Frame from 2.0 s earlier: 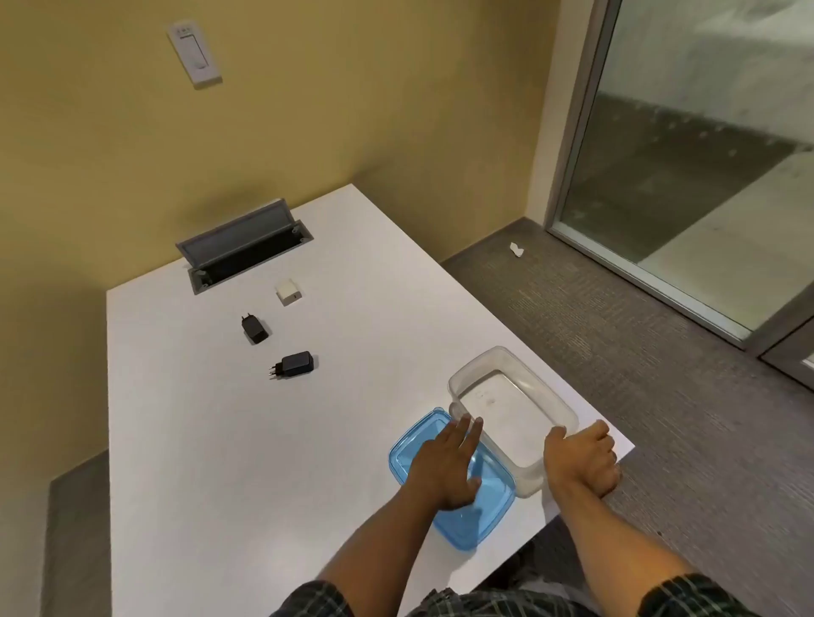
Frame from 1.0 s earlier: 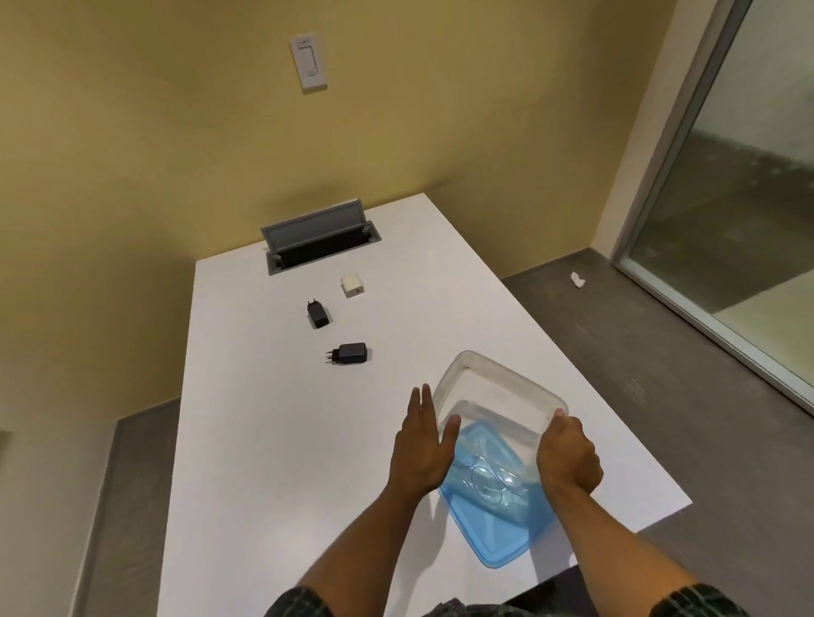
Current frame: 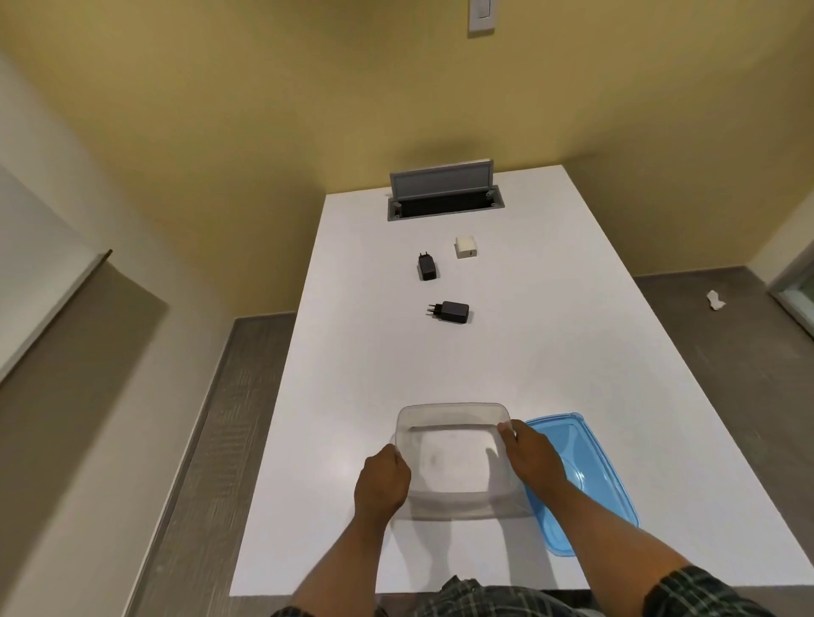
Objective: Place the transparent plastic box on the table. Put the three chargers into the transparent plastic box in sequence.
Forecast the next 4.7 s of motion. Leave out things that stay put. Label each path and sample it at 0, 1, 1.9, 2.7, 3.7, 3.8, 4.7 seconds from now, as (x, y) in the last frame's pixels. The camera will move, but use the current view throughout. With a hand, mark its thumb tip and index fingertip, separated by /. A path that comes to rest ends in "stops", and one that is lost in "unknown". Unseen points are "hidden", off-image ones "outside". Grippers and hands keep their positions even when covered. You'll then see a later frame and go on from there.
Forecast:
black and grey charger: (452, 312) (452, 312) (452, 312) (445, 311) (429, 395) (434, 418) (427, 451)
left hand: (388, 459)/(393, 474) (387, 422)/(383, 417) (405, 374)/(392, 354) (396, 374)/(388, 354) (381, 450)/(373, 420) (379, 458)/(372, 427) (362, 480)/(371, 444)
right hand: (504, 422)/(504, 434) (511, 391)/(520, 393) (460, 346)/(465, 325) (452, 320)/(456, 309) (428, 413)/(426, 394) (434, 431)/(431, 414) (423, 461)/(429, 451)

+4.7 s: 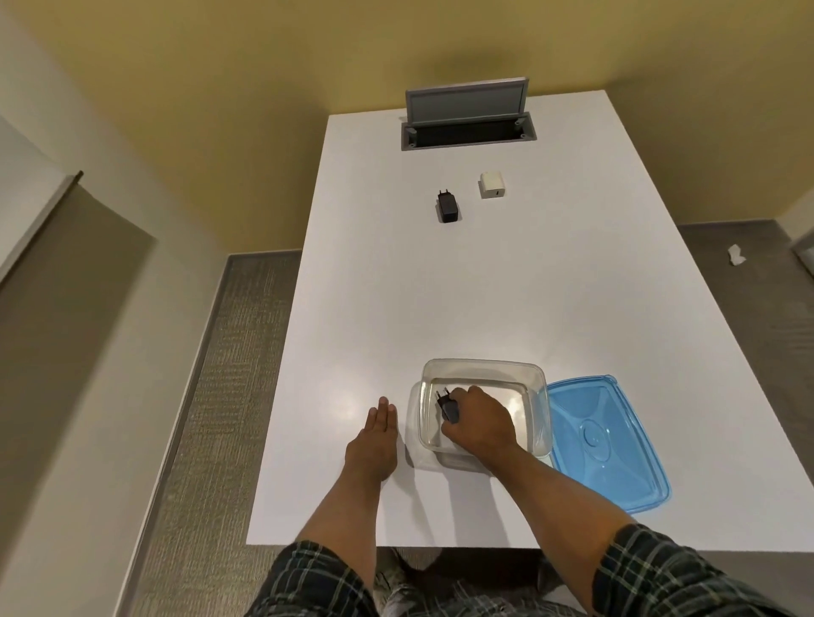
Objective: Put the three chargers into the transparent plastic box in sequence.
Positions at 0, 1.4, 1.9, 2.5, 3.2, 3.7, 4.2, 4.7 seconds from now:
black and grey charger: (448, 206) (448, 206) (448, 206) (448, 206) (448, 206) (446, 201) (440, 232) (453, 301)
left hand: (380, 436)/(389, 399) (386, 439)/(390, 400) (402, 397)/(395, 364) (417, 325)/(406, 302) (415, 290)/(404, 271) (415, 290)/(403, 271) (416, 297)/(403, 277) (404, 351)/(398, 328)
right hand: (448, 422)/(453, 410) (447, 399)/(456, 392) (461, 368)/(459, 363) (463, 286)/(472, 267) (445, 234)/(444, 207) (442, 215)/(443, 215) (444, 256)/(435, 252) (460, 327)/(436, 304)

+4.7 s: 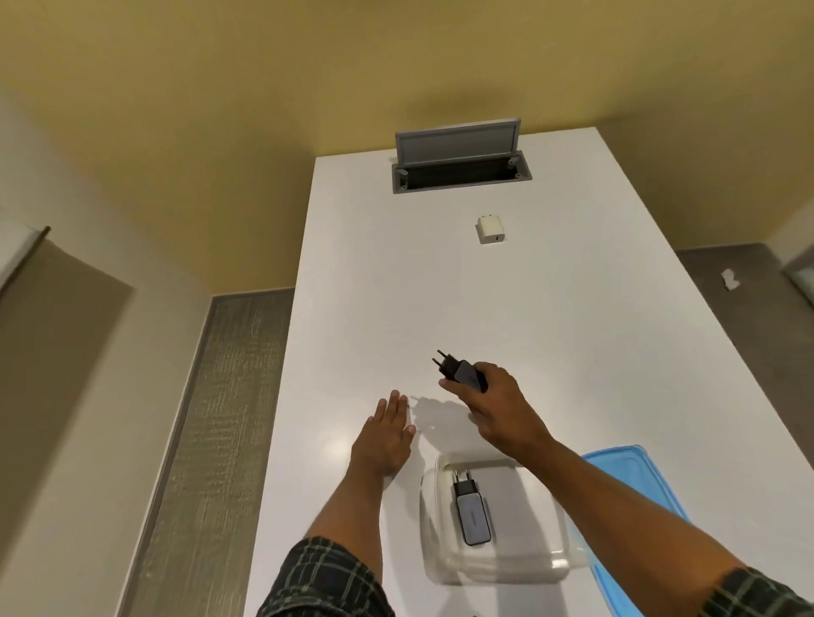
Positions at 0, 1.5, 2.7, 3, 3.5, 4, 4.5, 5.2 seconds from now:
black and grey charger: (463, 374) (491, 492) (499, 504) stops
left hand: (410, 426)/(401, 397) (413, 548)/(395, 514) (404, 462)/(397, 454) (422, 423)/(411, 397) (438, 360)/(423, 324) (442, 329)/(427, 304) (441, 313)/(427, 291) (441, 305)/(424, 285)
right hand: (472, 402)/(444, 378) (498, 511)/(499, 483) (505, 453)/(510, 454) (505, 407)/(510, 408) (509, 343)/(512, 330) (503, 283)/(505, 263) (485, 263)/(480, 229) (485, 246)/(483, 246)

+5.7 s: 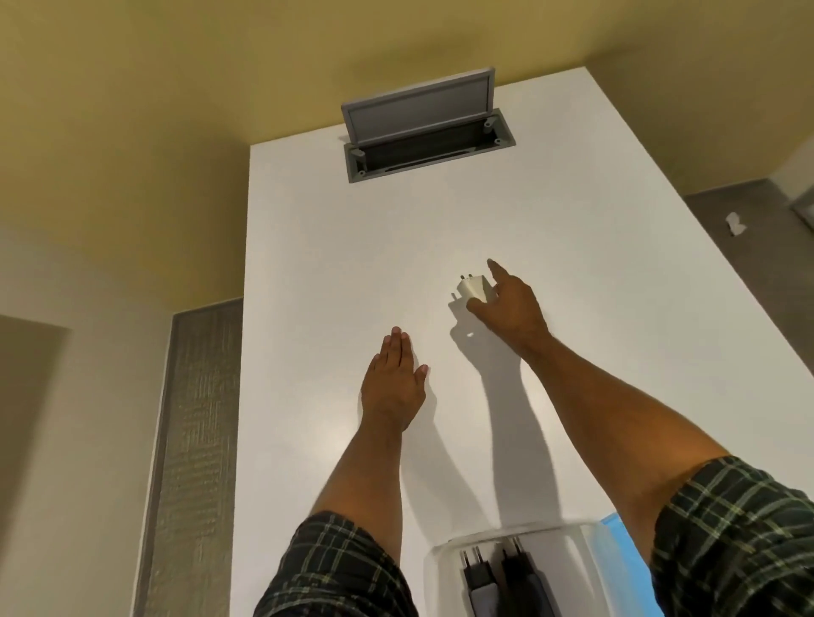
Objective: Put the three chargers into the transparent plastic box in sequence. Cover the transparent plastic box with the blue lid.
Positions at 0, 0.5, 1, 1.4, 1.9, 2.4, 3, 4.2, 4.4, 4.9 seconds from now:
white charger: (476, 289) (514, 400) (540, 513) (552, 590) hidden hidden hidden outside outside hidden
left hand: (419, 367)/(399, 338) (410, 481)/(385, 442) (411, 577)/(385, 529) (425, 607)/(388, 555) outside/(391, 576) outside/(392, 592) outside/(393, 588) (407, 598)/(407, 596) (462, 570)/(446, 571) (666, 574)/(638, 532)
right hand: (473, 304)/(493, 266) (516, 412)/(514, 385) (540, 545)/(541, 492) outside/(535, 545) outside/(568, 576) (560, 603)/(554, 561) (553, 591)/(550, 559) (576, 577)/(595, 585) (620, 541)/(630, 541) (759, 587)/(765, 572)

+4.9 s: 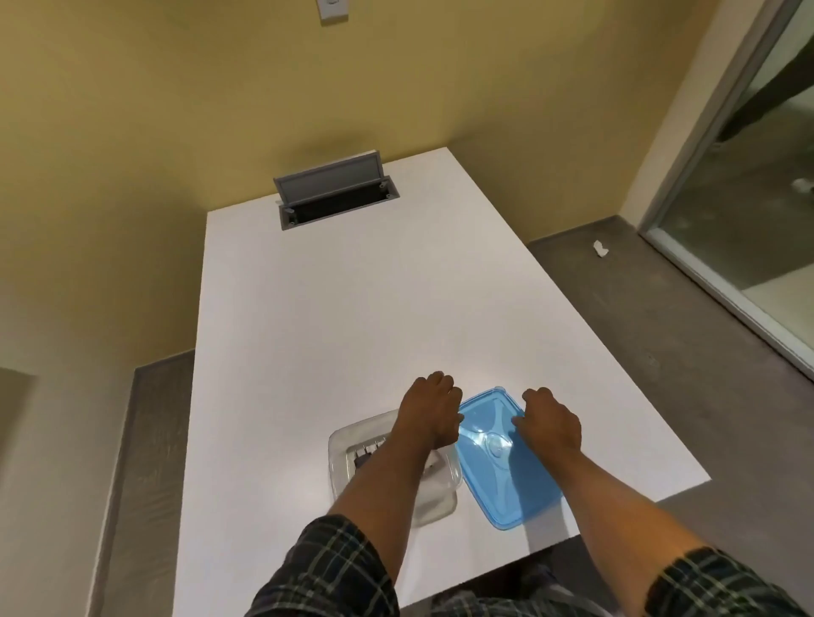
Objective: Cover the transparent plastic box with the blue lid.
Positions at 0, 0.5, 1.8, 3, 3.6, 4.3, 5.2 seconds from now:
blue plastic lid: (502, 455) (505, 455) (411, 391) (379, 442) (391, 457) (393, 457) (396, 462)
left hand: (458, 413)/(448, 398) (464, 427)/(462, 398) (377, 379)/(379, 377) (346, 445)/(325, 458) (353, 486)/(338, 495) (364, 523)/(335, 447) (372, 527)/(322, 437)
right hand: (522, 420)/(528, 412) (551, 439)/(545, 436) (449, 385)/(431, 384) (422, 410)/(430, 391) (425, 417)/(431, 395) (425, 440)/(425, 398) (452, 500)/(424, 394)

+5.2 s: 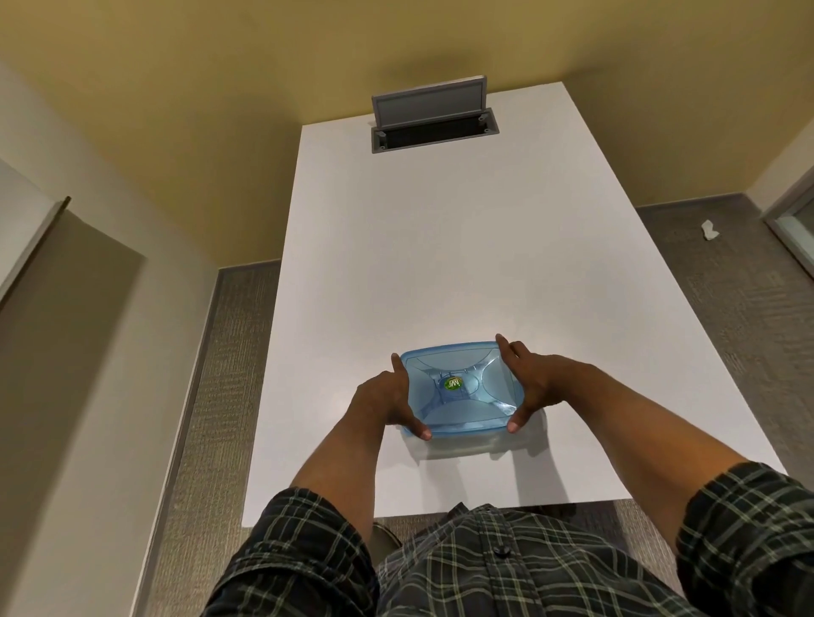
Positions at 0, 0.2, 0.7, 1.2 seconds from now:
left hand: (430, 438)/(394, 351) (420, 437)/(399, 347) (416, 441)/(401, 348) (411, 440)/(402, 346)
right hand: (511, 433)/(500, 333) (511, 432)/(500, 333) (498, 410)/(496, 334) (499, 346)/(514, 363)

